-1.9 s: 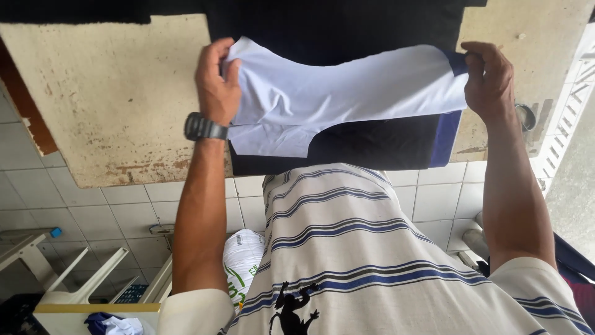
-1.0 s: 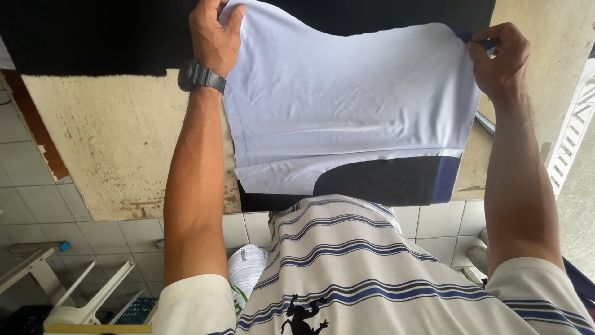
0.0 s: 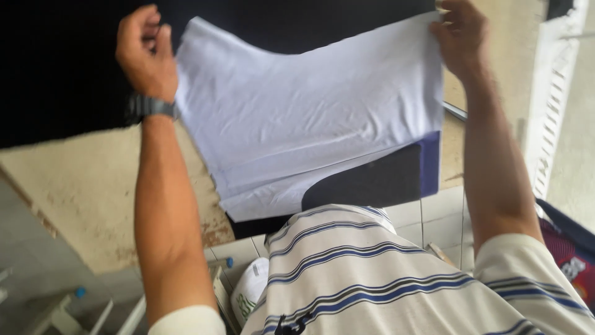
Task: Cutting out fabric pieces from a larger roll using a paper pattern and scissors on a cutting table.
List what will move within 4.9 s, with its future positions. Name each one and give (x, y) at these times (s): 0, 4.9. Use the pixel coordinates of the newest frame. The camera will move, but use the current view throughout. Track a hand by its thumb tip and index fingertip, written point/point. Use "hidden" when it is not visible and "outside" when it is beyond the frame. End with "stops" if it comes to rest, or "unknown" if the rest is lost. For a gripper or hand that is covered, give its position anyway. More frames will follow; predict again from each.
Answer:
white fabric pattern piece with navy trim: (314, 126) (293, 122)
left hand: (163, 30)/(156, 10) (145, 83)/(151, 93)
right hand: (435, 25)/(440, 4) (400, 0)/outside

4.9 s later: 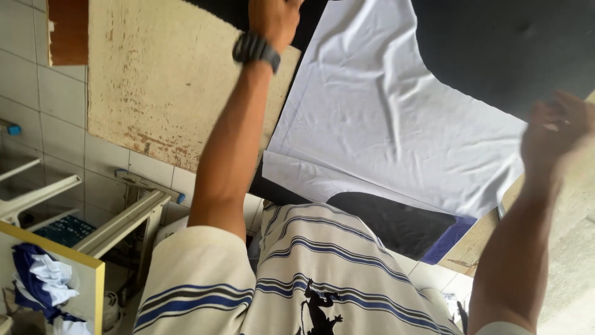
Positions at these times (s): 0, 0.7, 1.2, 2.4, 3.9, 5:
white fabric pattern piece with navy trim: (386, 130) (368, 127) (369, 128) (384, 142) (412, 150) (413, 153)
left hand: (295, 1)/(292, 13) (294, 85)/(290, 88) (294, 83)/(291, 86) (380, 41)/(375, 16) (395, 110)/(402, 88) (396, 112)/(404, 89)
right hand: (536, 101)/(551, 91) outside outside (420, 93)/(422, 86) (494, 170)/(496, 169) (503, 174)/(506, 172)

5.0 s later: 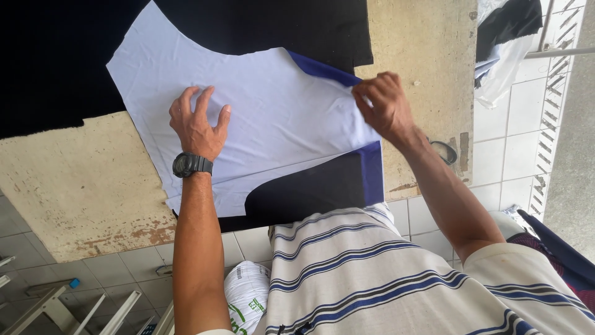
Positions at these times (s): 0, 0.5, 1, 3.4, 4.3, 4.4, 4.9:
white fabric pattern piece with navy trim: (265, 128) (265, 126) (266, 125) (291, 131) (277, 129) (276, 128) (253, 116)
right hand: (354, 92)/(353, 89) (375, 38)/(377, 29) (368, 56)/(369, 53) (389, 153)/(394, 156) (365, 142)/(368, 142) (363, 143)/(366, 142) (360, 142)/(362, 139)

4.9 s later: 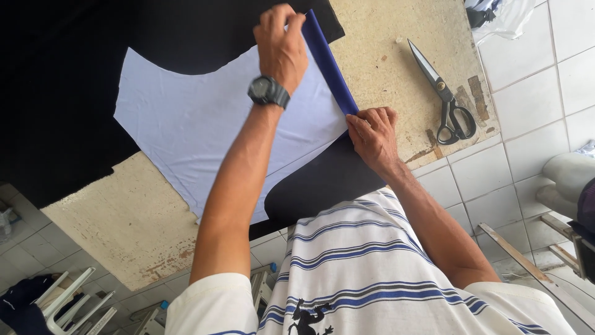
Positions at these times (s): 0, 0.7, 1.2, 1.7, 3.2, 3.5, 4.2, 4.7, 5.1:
white fabric pattern piece with navy trim: (237, 126) (248, 137) (282, 138) (282, 136) (246, 136) (237, 140) stops
black-handled tailor's scissors: (444, 93) (444, 93) (444, 93) (444, 93) (444, 93) (445, 95) (369, 98) (341, 92) (340, 90)
left hand: (292, 32)/(303, 20) (314, 53)/(316, 39) (297, 37)/(307, 44) (311, 22)/(312, 25) (323, 51)/(312, 38) (325, 57)/(313, 39) stops
right hand: (348, 121)/(348, 118) (396, 129)/(400, 125) (379, 124)/(382, 122) (372, 130)/(376, 124) (436, 134)/(441, 121) (451, 137)/(457, 116) (369, 129)/(383, 119) (342, 123)/(355, 116) (341, 120)/(355, 118)

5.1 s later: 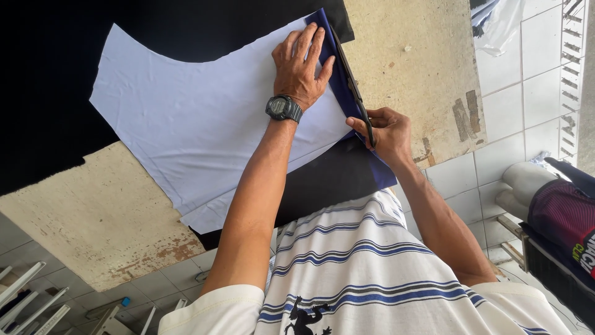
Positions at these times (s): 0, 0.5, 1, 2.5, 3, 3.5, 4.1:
black-handled tailor's scissors: (353, 88) (347, 79) (344, 68) outside outside (336, 1) (310, 15)
right hand: (349, 119)/(361, 118) (342, 109)/(355, 109) (337, 98)/(352, 101) outside (395, 3)/outside (368, 10)/outside (337, 29)/(329, 8)

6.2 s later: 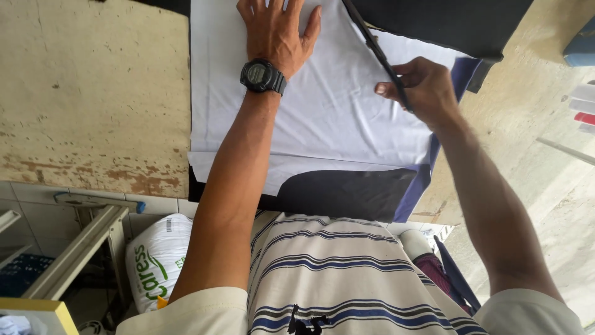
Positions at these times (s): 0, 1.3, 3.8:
black-handled tailor's scissors: (377, 49) (327, 23) hidden
right hand: (376, 87)/(393, 77) (315, 41)/(338, 52) unknown

